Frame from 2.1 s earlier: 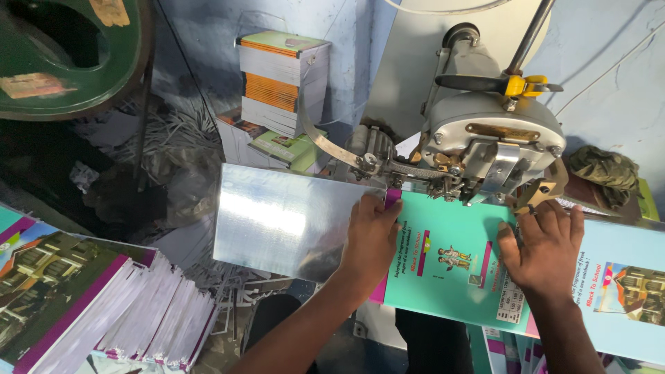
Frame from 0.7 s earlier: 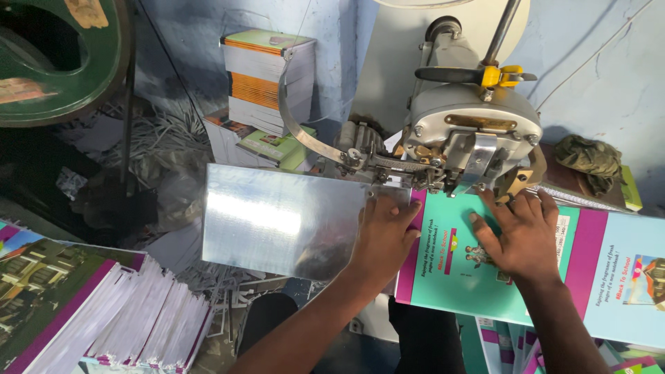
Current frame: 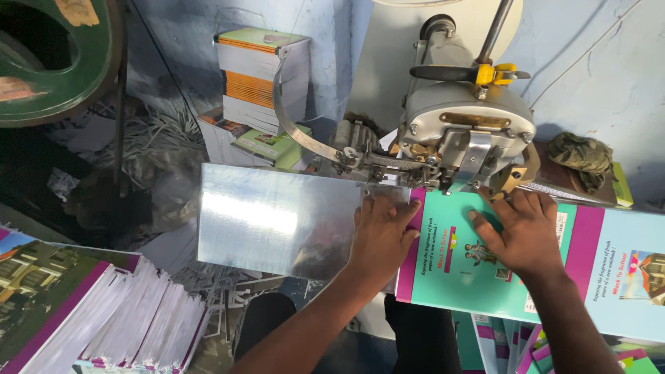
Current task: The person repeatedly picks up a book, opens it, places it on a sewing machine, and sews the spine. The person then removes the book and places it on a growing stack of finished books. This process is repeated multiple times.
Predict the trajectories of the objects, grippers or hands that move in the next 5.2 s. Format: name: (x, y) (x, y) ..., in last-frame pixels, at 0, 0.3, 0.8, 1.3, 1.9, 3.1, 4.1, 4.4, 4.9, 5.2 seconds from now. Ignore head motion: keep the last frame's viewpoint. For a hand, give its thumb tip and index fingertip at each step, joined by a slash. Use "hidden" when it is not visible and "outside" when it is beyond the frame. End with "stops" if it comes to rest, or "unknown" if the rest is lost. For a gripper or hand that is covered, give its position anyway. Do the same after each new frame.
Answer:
green and light blue notebook with purple bands: (582, 261) (580, 267) (608, 273) (663, 307) outside outside outside outside outside hidden
left hand: (417, 235)/(417, 204) (418, 237)/(418, 205) (432, 235)/(435, 205) (471, 249)/(479, 211) (524, 295)/(540, 262) (518, 297)/(534, 264) (424, 258)/(426, 229) (379, 239)/(380, 211) (312, 236)/(308, 202) (259, 239)/(248, 209)
right hand: (473, 221)/(484, 192) (500, 235)/(512, 195) (568, 256)/(561, 203) (634, 280)/(644, 260) outside outside (501, 253)/(501, 226) (439, 239)/(440, 215) (348, 226)/(340, 204) (295, 216)/(281, 192)

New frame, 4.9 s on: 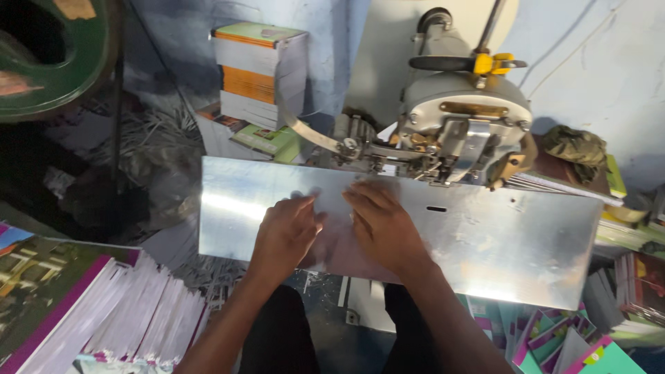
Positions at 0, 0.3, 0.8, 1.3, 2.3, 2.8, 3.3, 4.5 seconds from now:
notebook with children and house cover: (29, 283) (29, 283) (29, 283) (29, 283) outside outside outside outside
left hand: (320, 227)/(315, 194) (268, 230)/(256, 201) (178, 252)/(164, 228) (85, 312)/(54, 283) (84, 322)/(61, 308) (115, 316)/(95, 306) (130, 295)/(107, 289) (104, 251)/(89, 240)
right hand: (355, 217)/(346, 196) (302, 208)/(289, 185) (232, 206)/(223, 169) (228, 208)/(219, 169) (151, 278)/(160, 253) (133, 278)/(136, 275) (166, 271)/(164, 257) (161, 277)/(179, 242)

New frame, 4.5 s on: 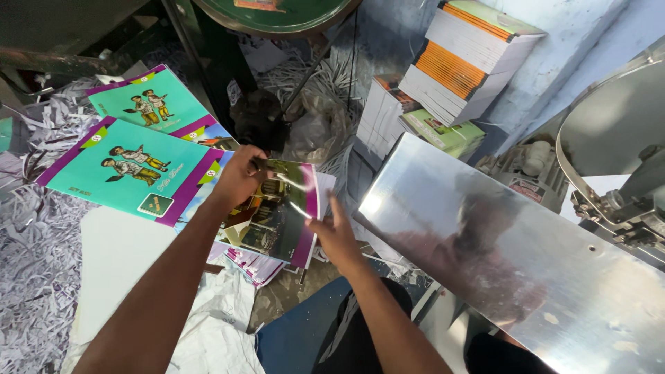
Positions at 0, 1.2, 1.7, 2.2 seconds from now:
notebook with children and house cover: (188, 189) (283, 196) (346, 202) (357, 202)
left hand: (271, 175)/(264, 160) (296, 157)/(295, 140) (283, 144)/(258, 130) (249, 130)/(228, 122)
right hand: (309, 223)/(328, 196) (409, 239)/(398, 236) (480, 269)/(467, 263) (491, 273)/(479, 265)

